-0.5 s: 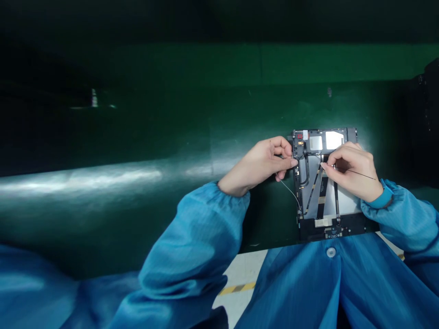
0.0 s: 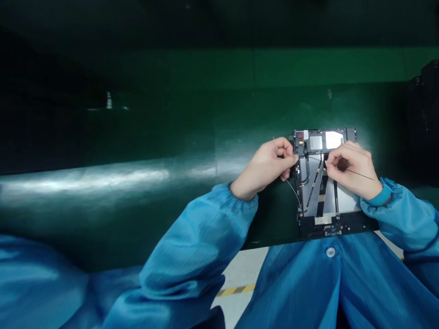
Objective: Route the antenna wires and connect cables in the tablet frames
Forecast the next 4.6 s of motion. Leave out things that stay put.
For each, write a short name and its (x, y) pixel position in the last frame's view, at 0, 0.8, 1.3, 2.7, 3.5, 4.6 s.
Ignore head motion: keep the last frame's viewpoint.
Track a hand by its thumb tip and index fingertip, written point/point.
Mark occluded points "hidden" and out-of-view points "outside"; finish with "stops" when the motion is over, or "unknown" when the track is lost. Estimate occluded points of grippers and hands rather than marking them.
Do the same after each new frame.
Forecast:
thin black antenna wire: (340, 168) (338, 167) (331, 151) (351, 151) (352, 143) (350, 145)
left hand: (299, 160)/(291, 155) (296, 149)/(295, 158) (312, 157)/(311, 162) (338, 149)/(340, 154) (344, 144)/(343, 147) (343, 142)/(343, 139)
right hand: (330, 162)/(329, 168) (332, 164)/(327, 166) (344, 149)/(342, 149) (353, 152)/(362, 150) (351, 145)/(358, 140) (349, 151)/(356, 142)

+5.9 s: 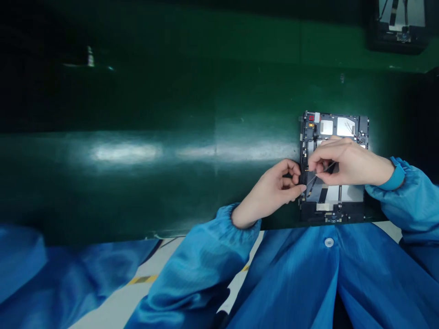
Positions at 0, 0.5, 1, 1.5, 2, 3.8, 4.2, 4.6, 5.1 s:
black tablet frame with silver panel: (334, 167) (334, 167) (334, 167) (334, 167) (334, 167) (250, 159) (132, 113) stops
black tablet frame with silver panel: (401, 14) (401, 14) (401, 14) (401, 14) (401, 14) (401, 14) (401, 14) (370, 83) (346, 135)
thin gray antenna wire: (309, 171) (303, 166) (305, 163) (306, 160) (304, 153) hidden hidden hidden hidden
left hand: (308, 189)/(298, 176) (304, 185)/(294, 180) (306, 173)/(293, 170) (303, 172)/(292, 166) (303, 160)/(292, 153) (225, 138)/(217, 117) (232, 57)/(223, 49) unknown
right hand: (318, 169)/(310, 174) (306, 156)/(304, 166) (310, 155)/(306, 162) (313, 148)/(311, 156) (308, 143)/(306, 147) (310, 168)/(305, 140) (320, 152)/(313, 147) (311, 151)/(302, 148) (353, 121)/(354, 113)

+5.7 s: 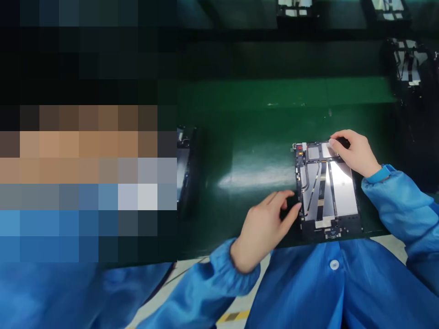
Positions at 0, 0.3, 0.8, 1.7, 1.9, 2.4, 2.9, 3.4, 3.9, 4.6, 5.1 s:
thin black antenna wire: hidden hidden (320, 160) (336, 179) (336, 179) (333, 177) (333, 176) (332, 159) (336, 168) (339, 163) (343, 161)
thin gray antenna wire: hidden hidden hidden (293, 193) (294, 194) (279, 164) stops
left hand: (297, 205)/(294, 198) (306, 174)/(304, 176) (301, 180)/(303, 183) (300, 173)/(293, 167) (302, 172)/(293, 167) (296, 165)/(296, 169) (297, 160)/(295, 167) (315, 175)/(312, 174) (310, 179)/(314, 176) (331, 174)/(323, 174) (335, 159)/(335, 164)
right hand: (330, 141)/(329, 142) (311, 137)/(318, 143) (324, 153)/(322, 154) (324, 172)/(323, 178) (324, 172)/(322, 179) (329, 174)/(322, 176) (330, 174)/(323, 175) (345, 156)/(339, 158) (344, 168)/(340, 170) (345, 165)/(344, 163) (347, 162)/(350, 158)

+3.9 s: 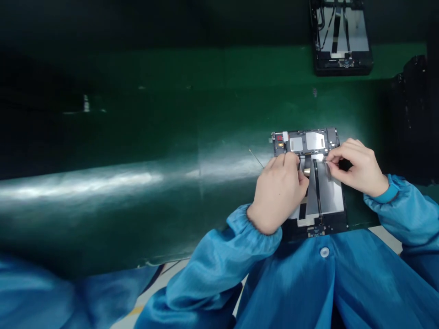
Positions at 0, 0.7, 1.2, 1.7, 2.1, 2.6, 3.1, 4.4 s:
thin black antenna wire: (322, 161) (327, 155) (331, 152) (334, 150) (334, 146) (332, 147) (332, 146) (335, 144)
left hand: (294, 173)/(298, 169) (318, 167)/(308, 167) (322, 150)/(323, 155) (323, 149)/(323, 155) (330, 145)/(330, 150) (327, 145)/(326, 150) (327, 145)/(326, 150) (329, 143)/(329, 146)
right hand: (332, 160)/(326, 164) (333, 157)/(332, 155) (335, 154)/(339, 148) (334, 153)/(345, 146) (331, 148)/(342, 141) (328, 152)/(338, 141) (327, 153)/(337, 142) (331, 151)/(341, 142)

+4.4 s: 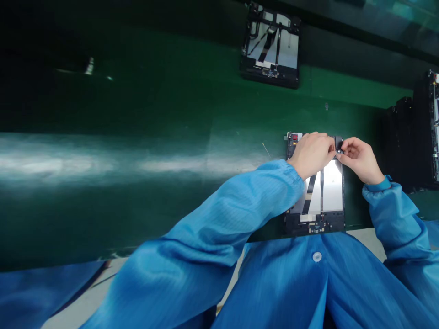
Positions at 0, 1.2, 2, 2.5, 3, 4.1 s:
thin gray antenna wire: (267, 152) (291, 183) (288, 176) (288, 174) (287, 168) (293, 153)
left hand: (331, 151)/(330, 154) (290, 202)/(286, 170) (290, 186)/(283, 167) (289, 186)/(282, 168) (288, 174)/(283, 167) (295, 155)/(285, 150)
right hand: (334, 157)/(342, 151) (295, 175)/(293, 182) (294, 167)/(290, 173) (294, 162)/(290, 169) (293, 159)/(290, 164) (301, 150)/(295, 148)

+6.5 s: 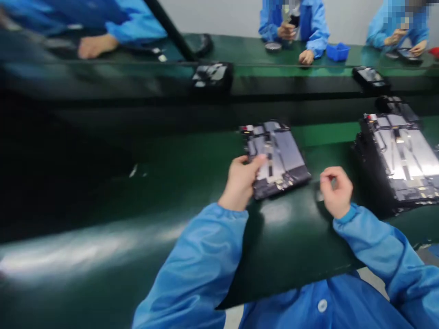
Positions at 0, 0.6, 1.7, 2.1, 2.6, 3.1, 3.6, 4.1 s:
thin black antenna wire: hidden hidden (293, 205) (297, 207) (304, 205) (306, 202) (303, 196) (314, 191)
thin gray antenna wire: hidden hidden (264, 235) (262, 239) (263, 236) (254, 209) stops
right hand: (322, 179)/(319, 178) (299, 175)/(304, 176) (294, 203)/(293, 210) (296, 205)/(292, 210) (300, 206)/(293, 208) (302, 202)/(296, 202) (312, 199)/(304, 201) (318, 193)/(318, 189)

